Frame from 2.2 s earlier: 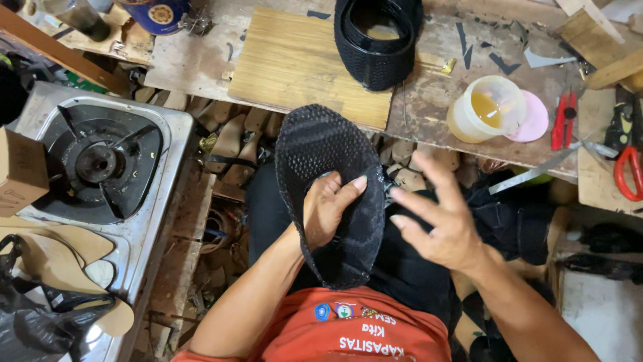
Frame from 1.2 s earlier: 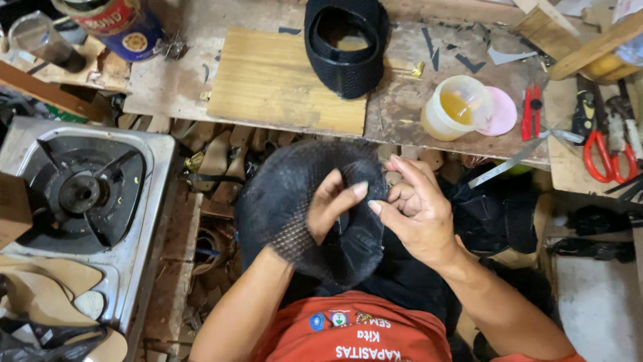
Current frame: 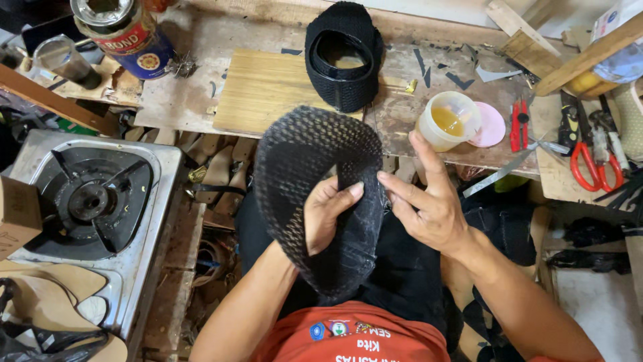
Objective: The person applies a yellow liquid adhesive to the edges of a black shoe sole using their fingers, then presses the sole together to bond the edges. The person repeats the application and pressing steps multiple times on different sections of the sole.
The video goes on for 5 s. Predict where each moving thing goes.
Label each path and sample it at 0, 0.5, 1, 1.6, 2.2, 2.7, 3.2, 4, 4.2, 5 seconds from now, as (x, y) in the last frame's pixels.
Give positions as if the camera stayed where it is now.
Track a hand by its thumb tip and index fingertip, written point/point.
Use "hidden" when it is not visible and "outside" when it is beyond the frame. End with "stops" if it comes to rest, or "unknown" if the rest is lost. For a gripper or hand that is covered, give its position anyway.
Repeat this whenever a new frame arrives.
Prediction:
black mesh shoe upper: (320, 196) (316, 189) (294, 199) (308, 202) (314, 184) (309, 194) (317, 187) (557, 251) (541, 278) hidden
left hand: (361, 187)/(375, 177) (350, 173)/(360, 154) (354, 181)/(365, 183) (354, 185)/(363, 177) (361, 185)/(370, 183) (361, 185)/(371, 180) (378, 188)/(386, 184) (383, 242)/(387, 222) (380, 183)/(377, 171) (360, 78)/(348, 52)
right hand: (395, 193)/(382, 176) (394, 202)/(379, 202) (392, 197)/(392, 166) (393, 216)/(380, 196) (393, 227)/(375, 225) (398, 216)/(383, 210) (379, 250)/(418, 194) (559, 338)/outside (544, 358)/outside (465, 333)/(502, 323)

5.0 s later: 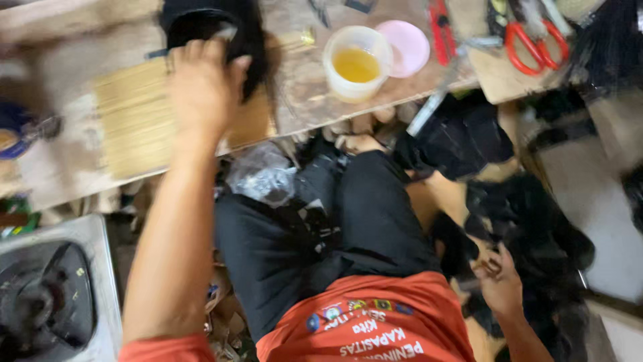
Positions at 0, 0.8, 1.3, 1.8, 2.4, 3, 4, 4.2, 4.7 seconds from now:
black mesh shoe upper: (214, 25) (208, 34) (190, 34) (124, 17) (168, 38) outside (133, 282) (179, 266) (250, 260)
stack of black mesh shoe uppers: (236, 55) (236, 55) (236, 55) (236, 55) (232, 58) (181, 67) (198, 59) stops
left hand: (251, 53)/(223, 29) (238, 92)/(227, 96) (145, 72)/(125, 54) (44, 51)/(12, 21) (143, 96)/(135, 73) outside (172, 186)/(177, 179) (223, 177)/(228, 166) (267, 168)/(276, 157)
right hand: (467, 254)/(498, 231) (324, 142)/(315, 103) (354, 147)/(342, 112) (275, 105)/(278, 21) (218, 48)/outside (195, 28)/outside (331, 73)/(327, 38) (360, 95)/(361, 60) (332, 107)/(335, 50)

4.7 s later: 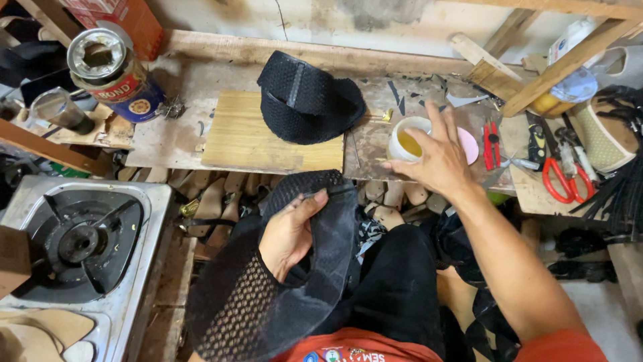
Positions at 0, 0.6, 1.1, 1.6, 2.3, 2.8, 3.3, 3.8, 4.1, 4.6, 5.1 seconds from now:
black mesh shoe upper: (276, 269) (292, 263) (301, 254) (304, 260) (305, 239) (297, 250) (303, 258) (331, 247) (297, 258) (296, 251) (301, 257)
left hand: (322, 196)/(331, 190) (324, 200)/(330, 195) (326, 196)/(333, 190) (323, 204)/(331, 196) (322, 177)/(329, 168) (337, 187)/(341, 173) (334, 188)/(338, 172) (336, 185)/(344, 169) (327, 188)/(333, 176) (323, 186)/(329, 172) (334, 190)/(336, 169)
right hand: (386, 169)/(403, 128) (408, 151)/(421, 140) (378, 218)/(365, 198) (377, 215)/(363, 207) (385, 174)/(403, 146) (385, 218)/(381, 192) (393, 206)/(374, 194) (364, 224)/(363, 189) (385, 158)/(396, 132) (398, 189)/(395, 179) (379, 215)/(360, 209)

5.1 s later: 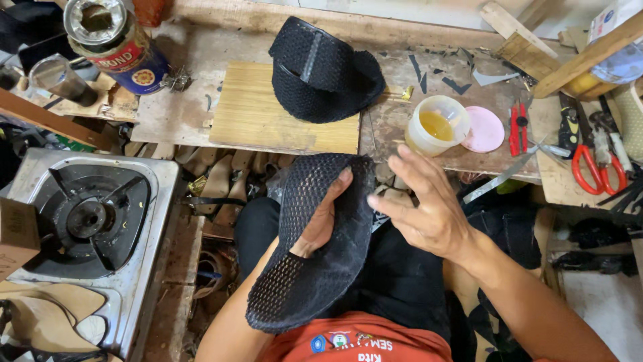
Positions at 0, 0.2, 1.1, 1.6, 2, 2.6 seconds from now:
black mesh shoe upper: (311, 241) (317, 240) (322, 239) (332, 240) stops
left hand: (348, 173)/(350, 151) (343, 168)/(346, 150) (326, 169)/(332, 158) (349, 174)/(359, 166) (348, 175)/(360, 171) (349, 186)/(362, 191)
right hand: (393, 201)/(375, 194) (393, 199)/(377, 192) (413, 141)/(427, 120) (387, 200)/(374, 184) (392, 200)/(377, 193) (380, 201)/(377, 171)

